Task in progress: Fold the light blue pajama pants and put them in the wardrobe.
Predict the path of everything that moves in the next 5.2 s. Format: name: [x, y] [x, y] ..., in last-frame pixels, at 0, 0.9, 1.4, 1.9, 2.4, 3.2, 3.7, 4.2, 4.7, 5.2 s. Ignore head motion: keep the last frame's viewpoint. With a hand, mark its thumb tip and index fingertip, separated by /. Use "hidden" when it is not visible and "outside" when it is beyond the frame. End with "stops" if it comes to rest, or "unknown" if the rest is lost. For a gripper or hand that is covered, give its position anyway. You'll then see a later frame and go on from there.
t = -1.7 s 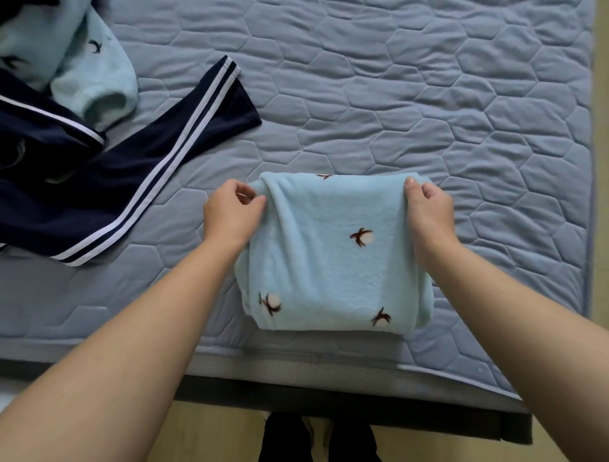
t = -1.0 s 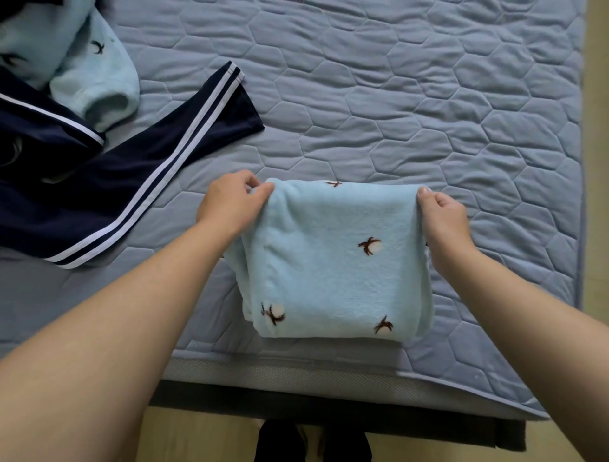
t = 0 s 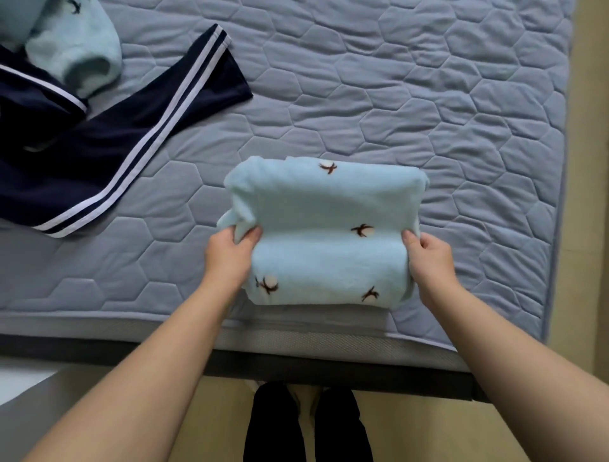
light blue pajama pants: [326, 233] [321, 220] [318, 225] [317, 244] hidden hidden hidden hidden hidden hidden
left hand: [255, 225]/[253, 230] [328, 204]/[322, 164] [285, 212]/[249, 177] [255, 236]/[268, 246] unknown
right hand: [406, 229]/[405, 250] [337, 200]/[345, 165] [366, 208]/[399, 179] [386, 241]/[364, 246] unknown

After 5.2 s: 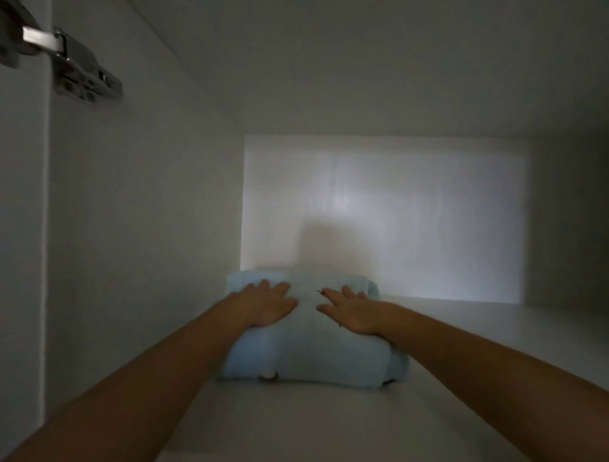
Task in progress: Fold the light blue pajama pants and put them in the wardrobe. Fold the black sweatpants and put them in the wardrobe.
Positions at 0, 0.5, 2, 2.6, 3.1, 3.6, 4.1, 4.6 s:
light blue pajama pants: [306, 329] [285, 301] [284, 283] [372, 370] hidden hidden hidden hidden
left hand: [294, 297]/[285, 279] [275, 282]/[271, 268] [272, 264]/[271, 258] unknown
right hand: [317, 306]/[322, 288] [288, 286]/[300, 274] [310, 290]/[311, 279] unknown

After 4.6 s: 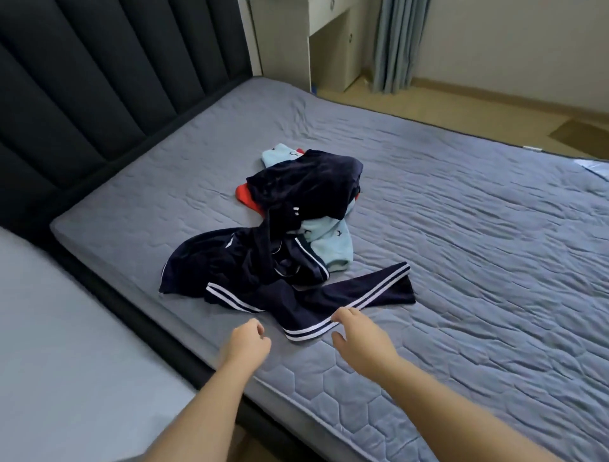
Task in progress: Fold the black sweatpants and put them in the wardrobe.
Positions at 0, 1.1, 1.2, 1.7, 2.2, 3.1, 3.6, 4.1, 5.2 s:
black sweatpants with white side stripes: [295, 303] [296, 319] [297, 320] [343, 337] outside hidden hidden hidden hidden
left hand: [260, 337]/[263, 334] [251, 303]/[258, 278] [253, 300]/[256, 294] [351, 305]/[357, 308] outside unknown
right hand: [335, 326]/[331, 313] [375, 340]/[372, 344] [387, 348]/[385, 353] [352, 326]/[344, 308] outside unknown

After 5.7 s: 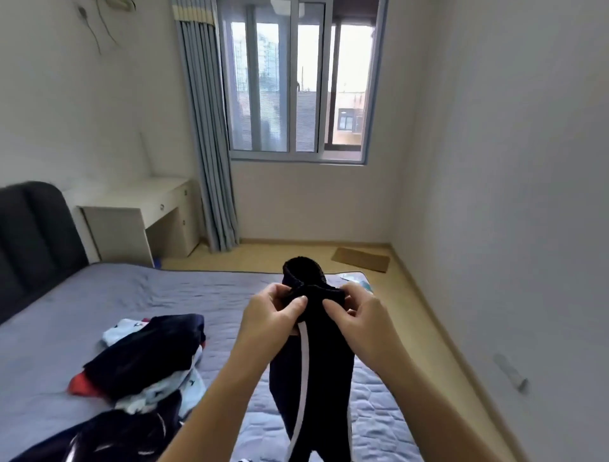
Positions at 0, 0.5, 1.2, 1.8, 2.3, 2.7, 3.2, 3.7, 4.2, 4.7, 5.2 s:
black sweatpants with white side stripes: [314, 386] [295, 440] [311, 433] [323, 424] [319, 420] [316, 413] [320, 395] [331, 393] [299, 363] [280, 302] [297, 275]
left hand: [304, 299]/[301, 299] [298, 342]/[303, 352] [293, 352]/[289, 347] [291, 329]/[292, 332] [278, 315]/[279, 322] [278, 303]/[278, 304] [296, 320]/[299, 292] [310, 331]/[305, 310] [295, 272]/[300, 259] [290, 188]/[298, 179] [233, 165]/[237, 167]
right hand: [323, 301]/[327, 306] [306, 361]/[310, 345] [334, 365]/[329, 351] [352, 357]/[348, 343] [356, 356]/[331, 343] [348, 341]/[332, 338] [361, 305]/[354, 301] [378, 294]/[371, 291] [378, 303]/[385, 298] [359, 247]/[359, 256] [391, 193]/[386, 205]

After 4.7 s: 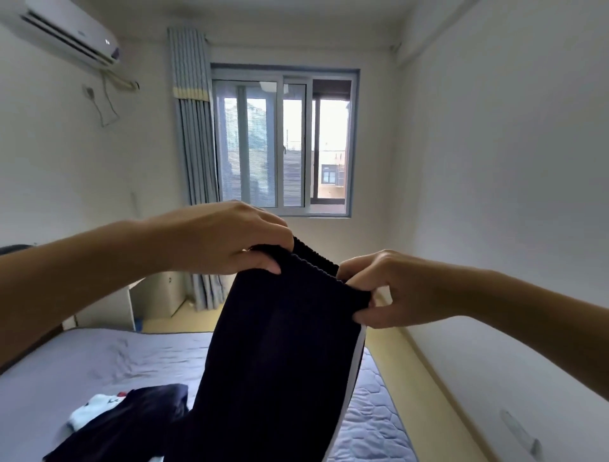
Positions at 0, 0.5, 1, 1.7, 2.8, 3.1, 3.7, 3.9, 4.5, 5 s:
black sweatpants with white side stripes: [281, 371] [296, 343] [334, 298] [307, 295] outside outside outside outside stops
left hand: [288, 264]/[294, 255] [239, 246]/[240, 245] [288, 212]/[313, 182] [297, 188]/[300, 184] outside outside outside outside outside outside
right hand: [350, 312]/[351, 321] [374, 263]/[371, 275] [365, 210]/[343, 174] [340, 190]/[333, 183] outside outside outside outside outside outside

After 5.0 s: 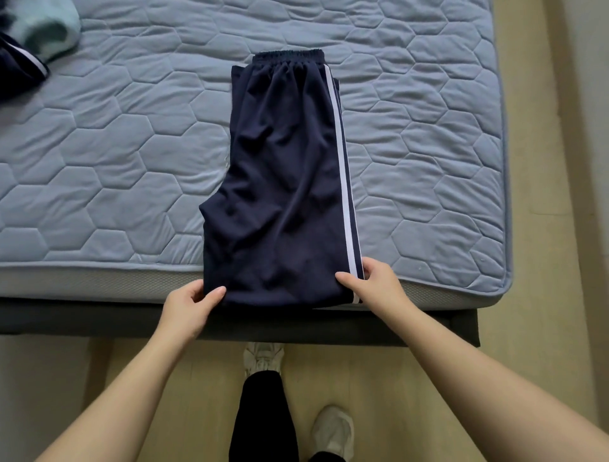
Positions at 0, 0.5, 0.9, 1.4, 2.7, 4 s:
black sweatpants with white side stripes: [283, 191] [283, 190] [285, 199] [293, 245] [288, 174] [156, 161]
left hand: [224, 287]/[225, 278] [224, 287]/[230, 276] [230, 303]/[237, 289] [233, 351]/[232, 359] [293, 163]/[288, 128] unknown
right hand: [338, 274]/[338, 270] [334, 288]/[336, 286] [346, 307]/[348, 304] [367, 352]/[362, 352] [301, 167]/[312, 130] unknown

